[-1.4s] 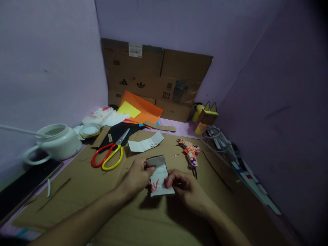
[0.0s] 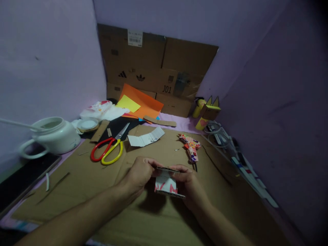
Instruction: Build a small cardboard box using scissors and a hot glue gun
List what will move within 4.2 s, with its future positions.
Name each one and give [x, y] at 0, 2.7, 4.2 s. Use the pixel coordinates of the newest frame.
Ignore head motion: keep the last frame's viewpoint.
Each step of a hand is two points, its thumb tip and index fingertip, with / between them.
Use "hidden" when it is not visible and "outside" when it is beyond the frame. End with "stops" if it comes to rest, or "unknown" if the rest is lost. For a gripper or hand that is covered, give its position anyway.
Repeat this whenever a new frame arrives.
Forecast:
left hand: [161, 172]/[165, 170] [154, 171]/[151, 176] [161, 162]/[165, 168]
right hand: [170, 176]/[170, 170] [169, 186]/[167, 187] [169, 186]/[168, 180]

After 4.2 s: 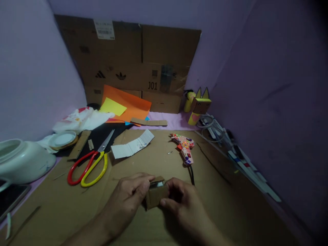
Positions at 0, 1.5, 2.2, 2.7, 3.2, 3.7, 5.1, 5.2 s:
cardboard strip with red print: [156, 193] [153, 199] [154, 203] [155, 189] [152, 202] [148, 196] [159, 198] [166, 195]
left hand: [148, 177]/[156, 181] [152, 189]/[160, 207] [155, 220]/[164, 213] [143, 202]/[155, 166] [138, 205]/[162, 181] [145, 182]/[152, 175] [155, 200]/[155, 195] [143, 169]/[144, 170]
right hand: [163, 200]/[161, 194] [159, 211]/[161, 186] [157, 207]/[166, 202] [163, 201]/[165, 202] [161, 219]/[159, 217] [159, 215]/[158, 218] [164, 187]/[160, 174] [169, 183]/[160, 174]

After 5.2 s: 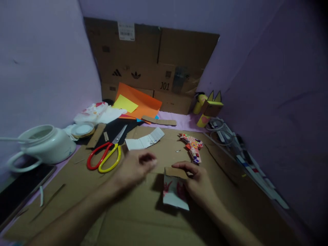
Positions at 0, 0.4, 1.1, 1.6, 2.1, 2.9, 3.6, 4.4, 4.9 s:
cardboard strip with red print: [175, 187] [173, 174] [179, 181] [185, 186] [189, 196] [190, 196] [191, 183] [193, 180] [195, 180]
white creased cardboard strip: [145, 141] [147, 140] [164, 174] [175, 211] [176, 192] [176, 194] hidden hidden hidden
left hand: [156, 161]/[157, 162] [145, 139]/[146, 132] [173, 158]/[175, 153] [186, 179]/[187, 165] [185, 190]/[185, 164] [203, 208]/[190, 198] [203, 204]/[193, 196] [198, 200]/[189, 190] [200, 202]/[189, 191]
right hand: [178, 177]/[171, 168] [175, 163]/[171, 158] [179, 167]/[185, 166] [180, 170]/[184, 156] [188, 163]/[179, 159] [196, 154]/[182, 157] [201, 144]/[192, 150] [204, 150]/[197, 150] [207, 150]/[199, 150]

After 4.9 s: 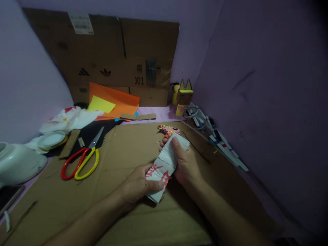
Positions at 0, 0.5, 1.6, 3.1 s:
cardboard strip with red print: [165, 167] [163, 167] [145, 183] [144, 162]
left hand: [169, 185]/[164, 178] [167, 185]/[163, 179] [126, 194]/[133, 188] [148, 160]/[151, 161]
right hand: [171, 137]/[168, 139] [172, 137]/[168, 138] [145, 188]/[142, 171] [143, 161]/[142, 160]

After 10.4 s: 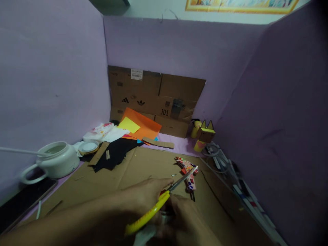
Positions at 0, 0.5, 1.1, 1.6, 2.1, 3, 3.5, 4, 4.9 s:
cardboard strip with red print: [159, 222] [173, 205] [164, 211] [173, 213] [183, 216] [180, 216] [174, 209] [167, 209] [182, 190]
white creased cardboard strip: hidden [169, 169] hidden hidden hidden hidden hidden hidden [170, 197]
red and yellow scissors: [147, 175] [144, 169] [150, 188] [154, 187] [141, 194] [144, 199] [145, 199] [135, 186] [117, 165]
right hand: [159, 228]/[159, 212] [167, 193]/[169, 187] [166, 193]/[163, 191] [172, 187]/[167, 196] [181, 187]/[179, 197] [180, 197]/[183, 215] [174, 195]/[178, 211] [152, 177]/[154, 185] [192, 166]/[186, 169]

